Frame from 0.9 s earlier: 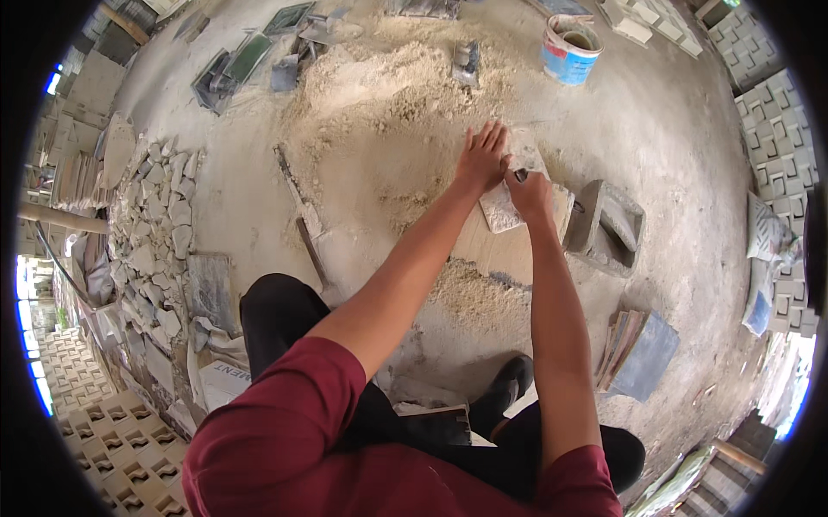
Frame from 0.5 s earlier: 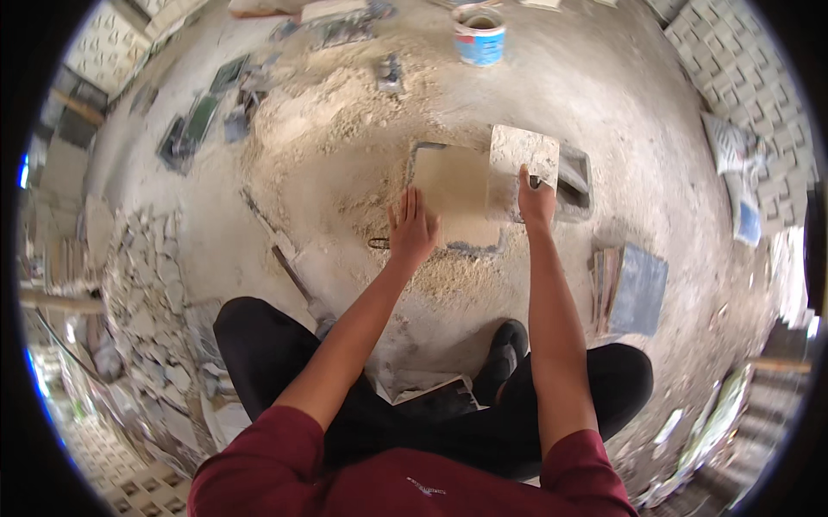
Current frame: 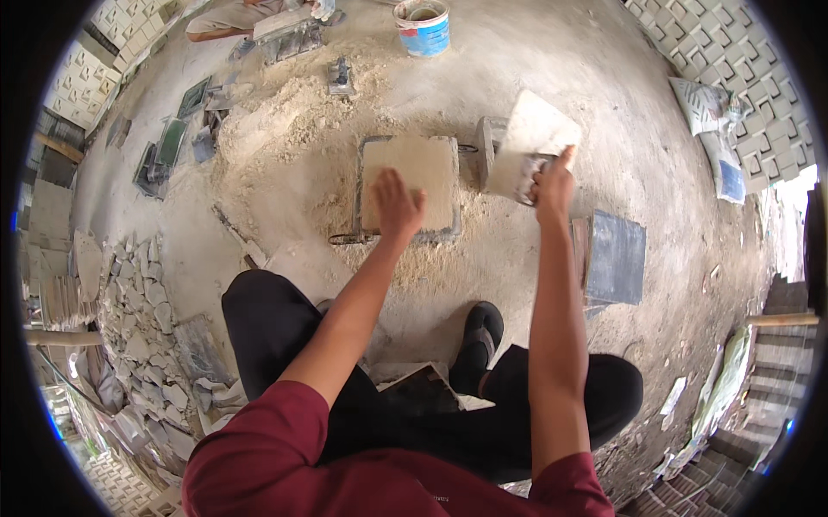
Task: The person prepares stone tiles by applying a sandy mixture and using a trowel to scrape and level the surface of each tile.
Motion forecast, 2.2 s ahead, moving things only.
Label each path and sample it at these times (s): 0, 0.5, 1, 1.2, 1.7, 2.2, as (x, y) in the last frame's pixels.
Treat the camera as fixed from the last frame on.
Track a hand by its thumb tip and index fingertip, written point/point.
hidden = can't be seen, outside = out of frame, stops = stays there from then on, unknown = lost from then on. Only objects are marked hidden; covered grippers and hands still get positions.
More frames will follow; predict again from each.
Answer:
square flat trowel with handle: (533, 150) (522, 161) (489, 154) (471, 167) (389, 182) (391, 187)
left hand: (420, 189)/(392, 165) (424, 164)/(418, 137) (445, 206)/(439, 173) (379, 178)/(365, 155) (319, 182)/(325, 187) (346, 152)/(329, 158)
right hand: (564, 144)/(532, 168) (554, 157)/(530, 180) (511, 144)/(497, 176) (477, 154)/(479, 183) (378, 173)/(393, 192) (377, 178)/(395, 197)

